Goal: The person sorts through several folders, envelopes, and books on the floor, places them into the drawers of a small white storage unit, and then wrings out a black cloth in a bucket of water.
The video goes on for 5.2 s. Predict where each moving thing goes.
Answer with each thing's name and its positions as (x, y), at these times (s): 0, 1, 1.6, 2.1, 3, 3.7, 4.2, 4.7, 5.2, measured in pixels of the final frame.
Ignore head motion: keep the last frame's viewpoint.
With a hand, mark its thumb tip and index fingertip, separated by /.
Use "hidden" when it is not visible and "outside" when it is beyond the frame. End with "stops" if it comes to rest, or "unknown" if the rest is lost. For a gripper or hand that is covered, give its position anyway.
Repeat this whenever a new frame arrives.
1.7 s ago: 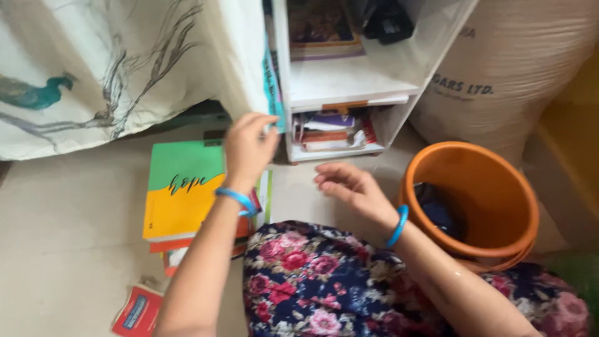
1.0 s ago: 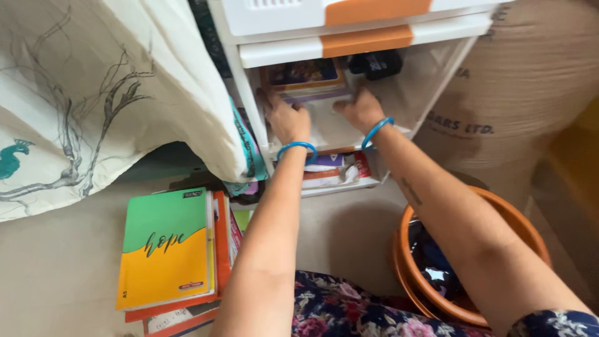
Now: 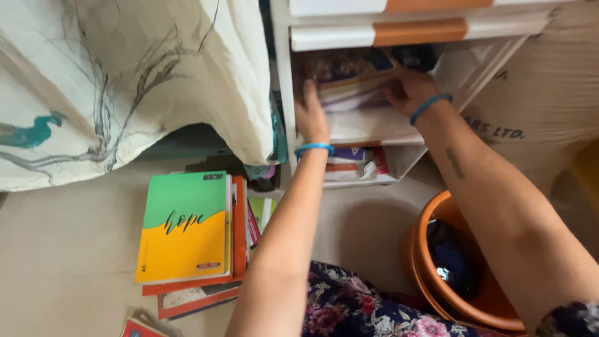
stack of notebooks with flower cover: (348, 75) (332, 138) (340, 159) (342, 164) (340, 185) (336, 178) (337, 171) (347, 194) (333, 256)
black pencil tin with green-topped plastic packet: hidden hidden (384, 63) (394, 106) (336, 171) (352, 185) (355, 177) (345, 184) (330, 215)
black pencil tin: (416, 58) (416, 58) (416, 58) (416, 58) hidden (367, 32) (393, 49) (360, 171) (348, 209)
left hand: (311, 81)/(295, 79) (317, 170)/(315, 151) (318, 174)/(323, 152) (317, 162)/(324, 154) (304, 183)/(319, 170) (300, 178)/(312, 170) (305, 173)/(316, 158) (299, 191)/(312, 185) (300, 215)/(314, 217)
right hand: (391, 70)/(394, 72) (343, 58)/(352, 33) (390, 94)/(379, 68) (392, 151)/(366, 130) (346, 223)/(310, 198) (359, 62)/(378, 37) (389, 45)/(392, 50) (364, 226)/(369, 180) (345, 253)/(363, 215)

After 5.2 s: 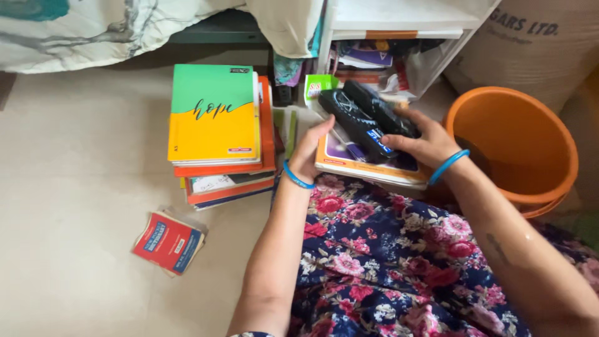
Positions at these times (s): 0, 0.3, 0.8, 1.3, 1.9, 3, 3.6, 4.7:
stack of notebooks with flower cover: (370, 150) (362, 152) (364, 162) (370, 136) stops
black pencil tin with green-topped plastic packet: (356, 124) (361, 126) (367, 142) (373, 127) (392, 121) stops
black pencil tin: (379, 109) (386, 118) (395, 131) (397, 125) stops
black cloth: (471, 154) (471, 154) (471, 154) (471, 154) (462, 155) (474, 150) (559, 108) (556, 115)
left hand: (332, 114)/(345, 118) (350, 122)/(354, 132) (351, 142)/(345, 140) (380, 109)/(374, 93) (479, 102)/(475, 88) (477, 109)/(507, 84) (516, 148)/(515, 96) (548, 112)/(552, 85)
right hand: (385, 141)/(397, 110) (381, 148)/(396, 128) (379, 159)/(397, 141) (433, 153)/(430, 122) (437, 159)/(436, 152) (474, 159)/(473, 160) outside (561, 106)/(550, 101)

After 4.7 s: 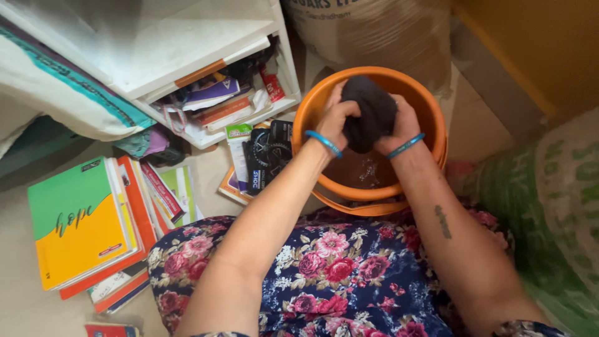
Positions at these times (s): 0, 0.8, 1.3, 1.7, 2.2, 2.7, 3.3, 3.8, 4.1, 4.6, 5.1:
black cloth: (368, 112) (355, 124) (352, 94) (369, 102) (394, 112) (357, 100) (346, 105) hidden hidden hidden (344, 109)
left hand: (360, 110)/(361, 74) (364, 99)/(367, 107) (346, 71)/(338, 63) (398, 129)/(411, 117) (402, 139)/(403, 130) (345, 85)/(345, 74) (377, 112)/(380, 115) (375, 108)/(375, 103) (379, 104)/(380, 102) (381, 106)/(380, 104) (383, 116)/(380, 109)
right hand: (386, 89)/(371, 89) (347, 116)/(353, 118) (357, 94)/(366, 77) (406, 73)/(362, 82) (404, 81)/(388, 81) (351, 75)/(365, 92) (305, 145)/(310, 139) (327, 112)/(317, 117) (333, 104)/(332, 108) (329, 149)/(334, 142) (327, 147)/(331, 142)

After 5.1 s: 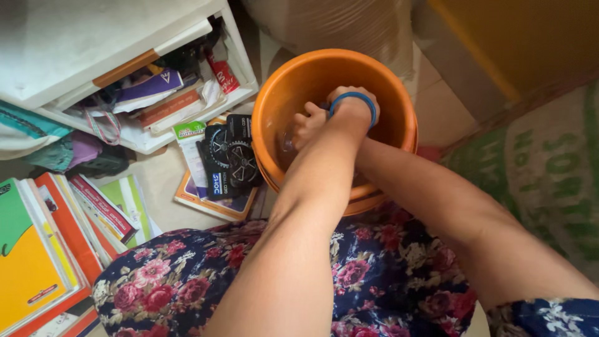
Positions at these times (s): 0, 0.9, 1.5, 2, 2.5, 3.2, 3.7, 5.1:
black cloth: (325, 108) (335, 100) (211, 108) (117, 3) (5, 1) outside (48, 100) outside
left hand: (367, 114)/(361, 107) (349, 68)/(356, 72) (162, 102)/(155, 66) (41, 55)/(20, 14) outside outside outside (166, 76)/(152, 49)
right hand: (309, 147)/(313, 142) (315, 154)/(303, 152) (194, 51)/(208, 51) outside outside outside (2, 51)/outside outside

